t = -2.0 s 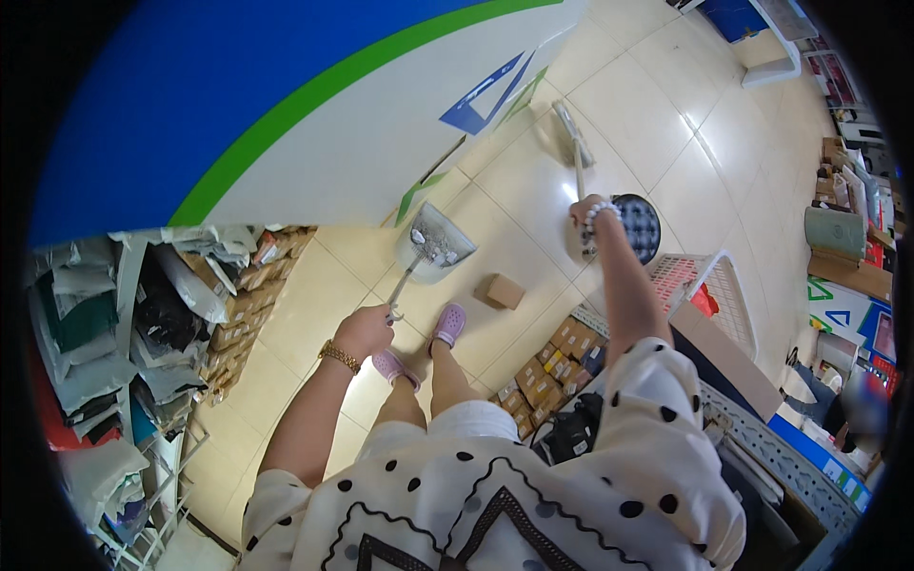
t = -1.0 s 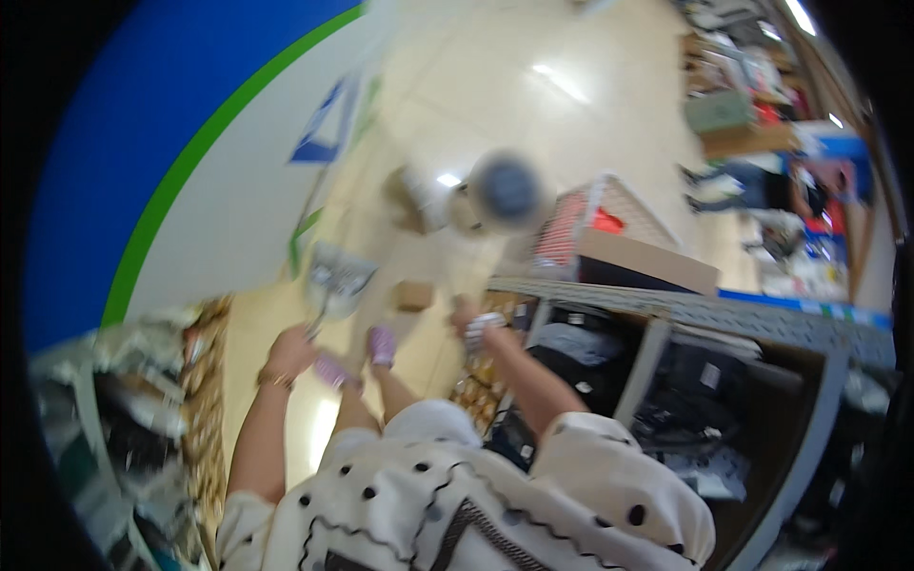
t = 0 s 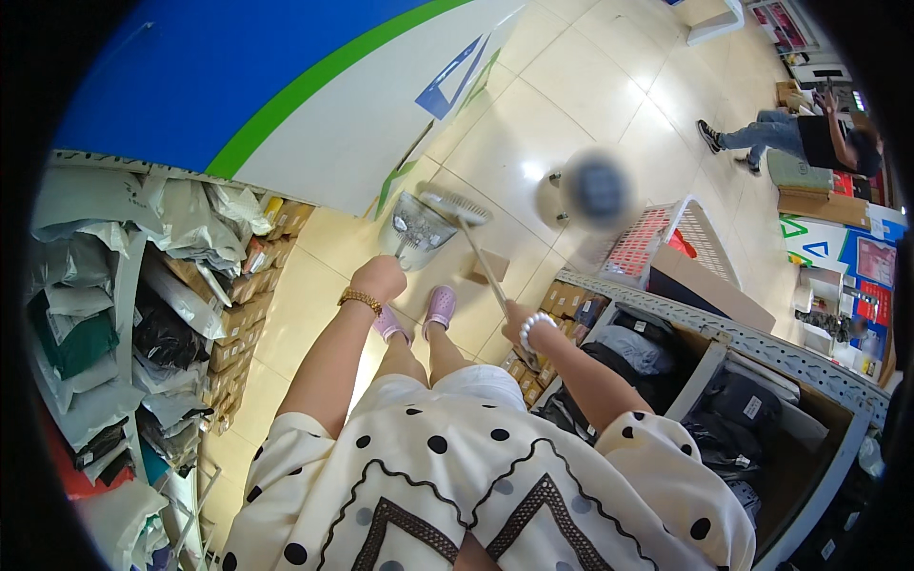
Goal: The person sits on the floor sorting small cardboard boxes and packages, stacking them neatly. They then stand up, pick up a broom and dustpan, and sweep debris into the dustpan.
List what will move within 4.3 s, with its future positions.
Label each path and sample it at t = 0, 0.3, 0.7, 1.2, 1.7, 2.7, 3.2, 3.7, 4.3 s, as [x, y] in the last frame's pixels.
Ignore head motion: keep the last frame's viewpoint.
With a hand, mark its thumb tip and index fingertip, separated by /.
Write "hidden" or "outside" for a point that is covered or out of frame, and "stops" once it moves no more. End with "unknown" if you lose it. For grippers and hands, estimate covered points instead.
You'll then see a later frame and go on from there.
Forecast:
long-handled broom: [460, 214] [465, 210] [457, 238] [489, 164] [414, 266] [379, 400] [274, 480] [283, 469] [326, 397]
gray long-handled dustpan: [420, 231] [412, 234] [405, 246] [400, 254] [399, 261] stops
small brown cardboard box: [490, 267] [490, 267] [490, 267] [490, 267] [490, 267] [400, 345] [290, 421] [252, 454] [252, 454]
left hand: [393, 275]/[391, 277] [382, 296]/[380, 296] [381, 310]/[377, 312] [370, 329]/[368, 333] [371, 331]/[371, 329] [306, 510]/[302, 506] [292, 523]/[288, 513] [272, 540]/[267, 532] [249, 450]/[256, 458]
right hand: [508, 323]/[512, 310] [558, 326]/[554, 303] [538, 337]/[538, 318] [547, 271]/[548, 260] [530, 363]/[529, 336] [436, 495]/[441, 477] [349, 537]/[349, 520] [341, 546]/[344, 534] [313, 502]/[321, 496]

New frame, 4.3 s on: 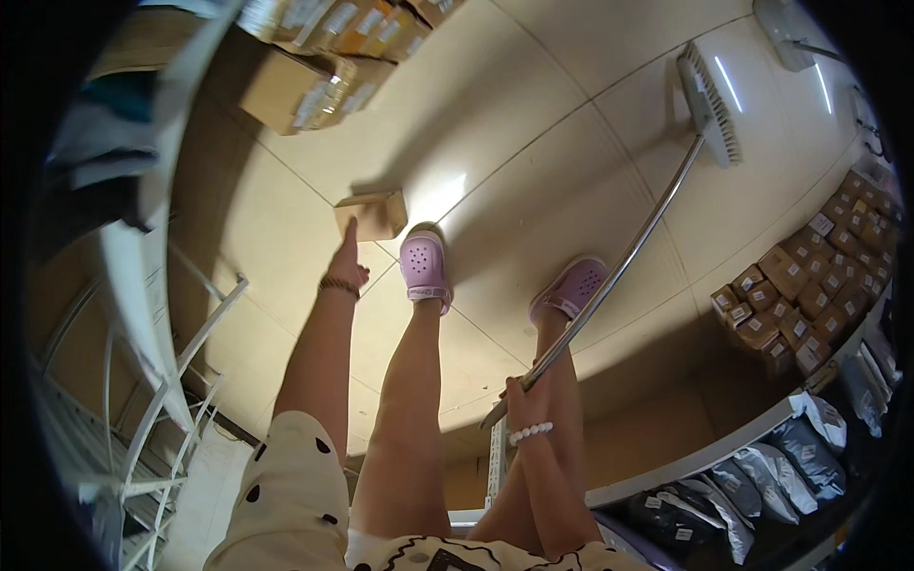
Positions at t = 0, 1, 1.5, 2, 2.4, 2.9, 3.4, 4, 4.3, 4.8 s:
long-handled broom: [706, 121] [686, 125] [696, 119] [701, 120] [718, 122] [829, 202] [451, 472] [712, 417] [816, 395] [730, 465]
small brown cardboard box: [373, 216] [374, 215] [254, 204] [289, 83] [277, 87] [277, 87] [277, 87] [277, 87] [277, 87] hidden
left hand: [348, 220]/[351, 250] [387, 201]/[362, 231] [260, 216]/[238, 223] [263, 79]/[225, 88] [217, 135]/[213, 136] [375, 467]/[364, 446] [373, 506]/[367, 485] [328, 503]/[323, 480] [368, 501]/[365, 460] outside
right hand: [509, 380]/[528, 364] [492, 379]/[508, 366] [484, 369]/[502, 355] [477, 367]/[494, 353] [520, 350]/[541, 331] [707, 457]/[721, 415] [534, 570]/[531, 554] [640, 505]/[639, 504] [666, 543]/[671, 515] [629, 526]/[627, 529]

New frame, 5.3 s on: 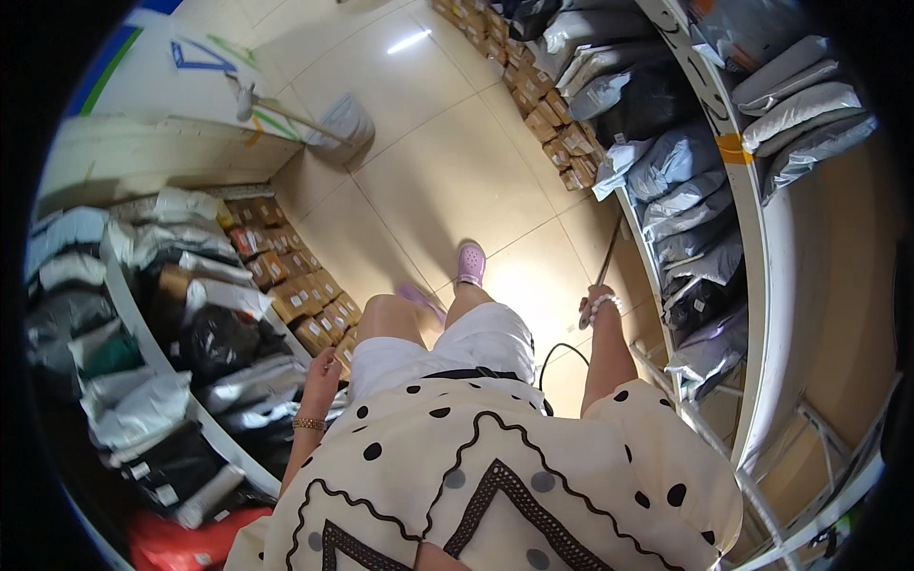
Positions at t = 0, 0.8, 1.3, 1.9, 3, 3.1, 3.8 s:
long-handled broom: [617, 228] [539, 221] [492, 138] [404, 21] outside outside outside
gray long-handled dustpan: [340, 131] [338, 127] [333, 102] [298, 58] [302, 45] stops
left hand: [338, 361]/[333, 348] [268, 93]/[264, 105] [226, 80]/[225, 80] [207, 45]/[209, 47] [214, 19]/[215, 22] [213, 18]/[215, 22] [206, 11]/[207, 17]
right hand: [588, 288]/[586, 294] [503, 315]/[502, 323] [424, 158]/[423, 161] [340, 63]/[341, 65] outside outside outside

